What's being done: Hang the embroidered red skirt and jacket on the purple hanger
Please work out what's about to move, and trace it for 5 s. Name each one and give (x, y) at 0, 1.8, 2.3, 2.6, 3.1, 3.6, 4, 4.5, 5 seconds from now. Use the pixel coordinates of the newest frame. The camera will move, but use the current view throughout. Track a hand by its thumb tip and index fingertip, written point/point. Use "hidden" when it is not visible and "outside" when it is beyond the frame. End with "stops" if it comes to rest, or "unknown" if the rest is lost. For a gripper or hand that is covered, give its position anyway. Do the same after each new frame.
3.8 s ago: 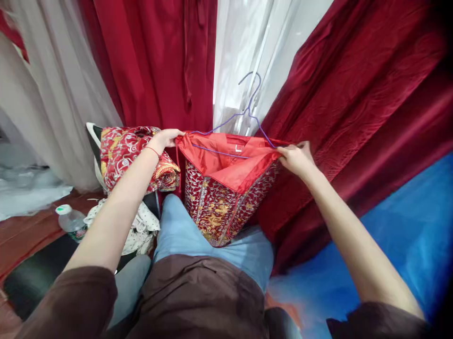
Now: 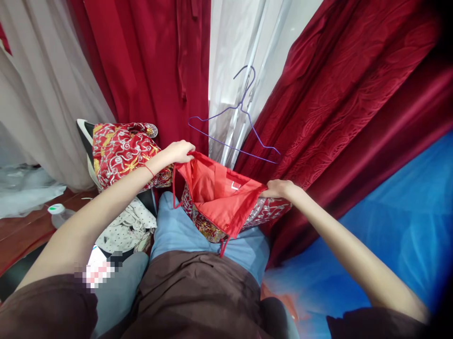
embroidered red skirt: (221, 200) (222, 156) (189, 148) (164, 103) (136, 161) (142, 163) (143, 165) (144, 164) (148, 123)
left hand: (193, 159)/(192, 158) (222, 89)/(222, 82) (151, 84)/(158, 80) (21, 50)/(55, 58) (90, 98)/(93, 104) (122, 130)/(132, 126) (120, 131)/(130, 125) (122, 132)/(131, 125) (118, 92)/(117, 79)

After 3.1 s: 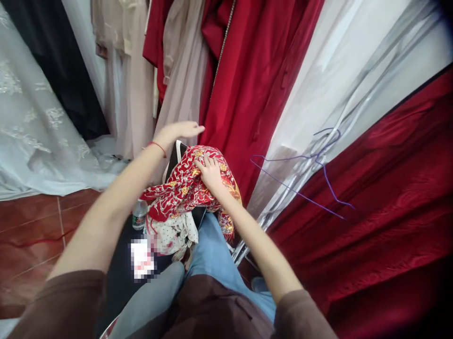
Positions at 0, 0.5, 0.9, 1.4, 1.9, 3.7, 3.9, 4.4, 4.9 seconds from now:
embroidered red skirt: (209, 181) (209, 182) (209, 184) (210, 183) (230, 155) (266, 240) (275, 239) (276, 235) (279, 238)
left hand: (202, 133)/(199, 135) (204, 154)/(209, 152) (202, 155)/(208, 151) (203, 155)/(208, 151) (224, 133)/(221, 123) (261, 194)/(265, 194) (267, 186)/(275, 200) (272, 197)/(269, 199) (276, 198)/(282, 191)
right hand: (202, 169)/(194, 161) (204, 172)/(197, 165) (202, 170)/(197, 164) (199, 170)/(197, 164) (254, 138)/(254, 140) (280, 233)/(296, 216) (305, 222)/(299, 218) (322, 226)/(321, 225) (322, 236)/(319, 240)

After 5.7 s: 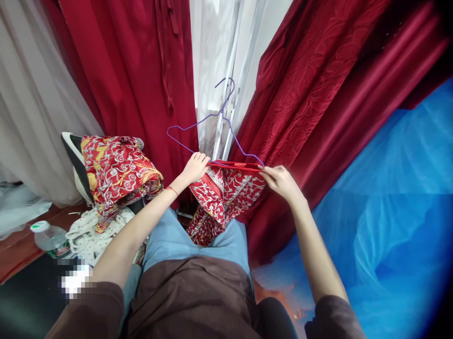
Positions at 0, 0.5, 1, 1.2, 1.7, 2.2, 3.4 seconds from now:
embroidered red skirt: (221, 198) (218, 190) (215, 193) (215, 192) (202, 188) (198, 188) (195, 185)
purple wire hanger: (217, 133) (207, 129) (209, 127) (210, 127) (208, 127) (203, 123) (203, 122)
left hand: (208, 166)/(208, 161) (204, 164)/(207, 162) (191, 189)/(186, 186) (187, 186)/(187, 186) (162, 138)/(160, 137) (153, 134)/(151, 136) (141, 125)/(138, 122)
right hand: (260, 173)/(256, 170) (237, 135)/(233, 141) (229, 142)/(233, 144) (232, 141)/(235, 144) (232, 143)/(235, 145) (225, 145)/(229, 147) (226, 147)/(229, 149)

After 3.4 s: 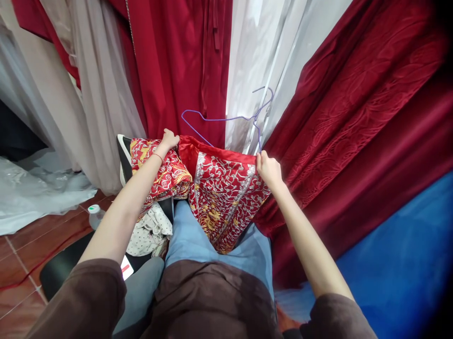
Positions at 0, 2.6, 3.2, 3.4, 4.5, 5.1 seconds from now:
embroidered red skirt: (222, 191) (235, 193) (242, 192) (240, 191) (237, 196) (235, 199)
purple wire hanger: (236, 130) (250, 134) (250, 134) (251, 133) (241, 136) (256, 136)
left hand: (178, 131)/(175, 128) (207, 132)/(202, 131) (200, 123)/(196, 124) (204, 123)/(202, 124) (220, 147)/(219, 148) (220, 136)/(220, 150)
right hand: (257, 155)/(260, 158) (271, 167)/(276, 153) (308, 159)/(301, 158) (305, 161)/(298, 159) (228, 110)/(230, 114) (217, 161)/(209, 160)

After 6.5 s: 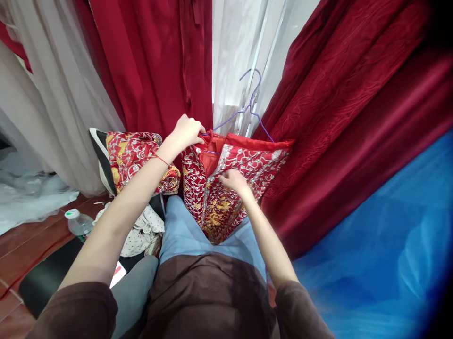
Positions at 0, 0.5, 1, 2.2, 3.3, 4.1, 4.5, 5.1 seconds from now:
embroidered red skirt: (223, 188) (225, 188) (226, 183) (224, 185) (226, 187) (231, 181) stops
left hand: (206, 142)/(206, 135) (200, 133)/(197, 130) (190, 126)/(187, 131) (197, 143)/(201, 136) (219, 138)/(215, 139) stops
right hand: (220, 174)/(223, 182) (279, 150)/(276, 146) (285, 135)/(277, 136) (228, 138)/(225, 138) (223, 139)/(221, 134) (208, 177)/(208, 180) stops

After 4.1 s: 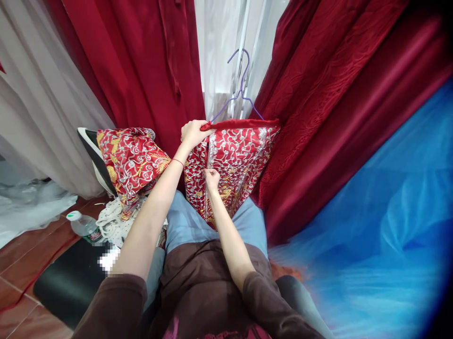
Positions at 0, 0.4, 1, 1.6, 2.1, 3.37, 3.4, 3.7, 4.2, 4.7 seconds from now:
right hand: (205, 168)/(205, 170) (206, 169)/(206, 170) (208, 167)/(207, 167) (207, 165)/(207, 165) (208, 161)/(207, 164) (208, 158)/(208, 159) (208, 159)/(208, 160) (210, 157)/(210, 159) (210, 159)/(209, 160) (209, 152)/(207, 154)

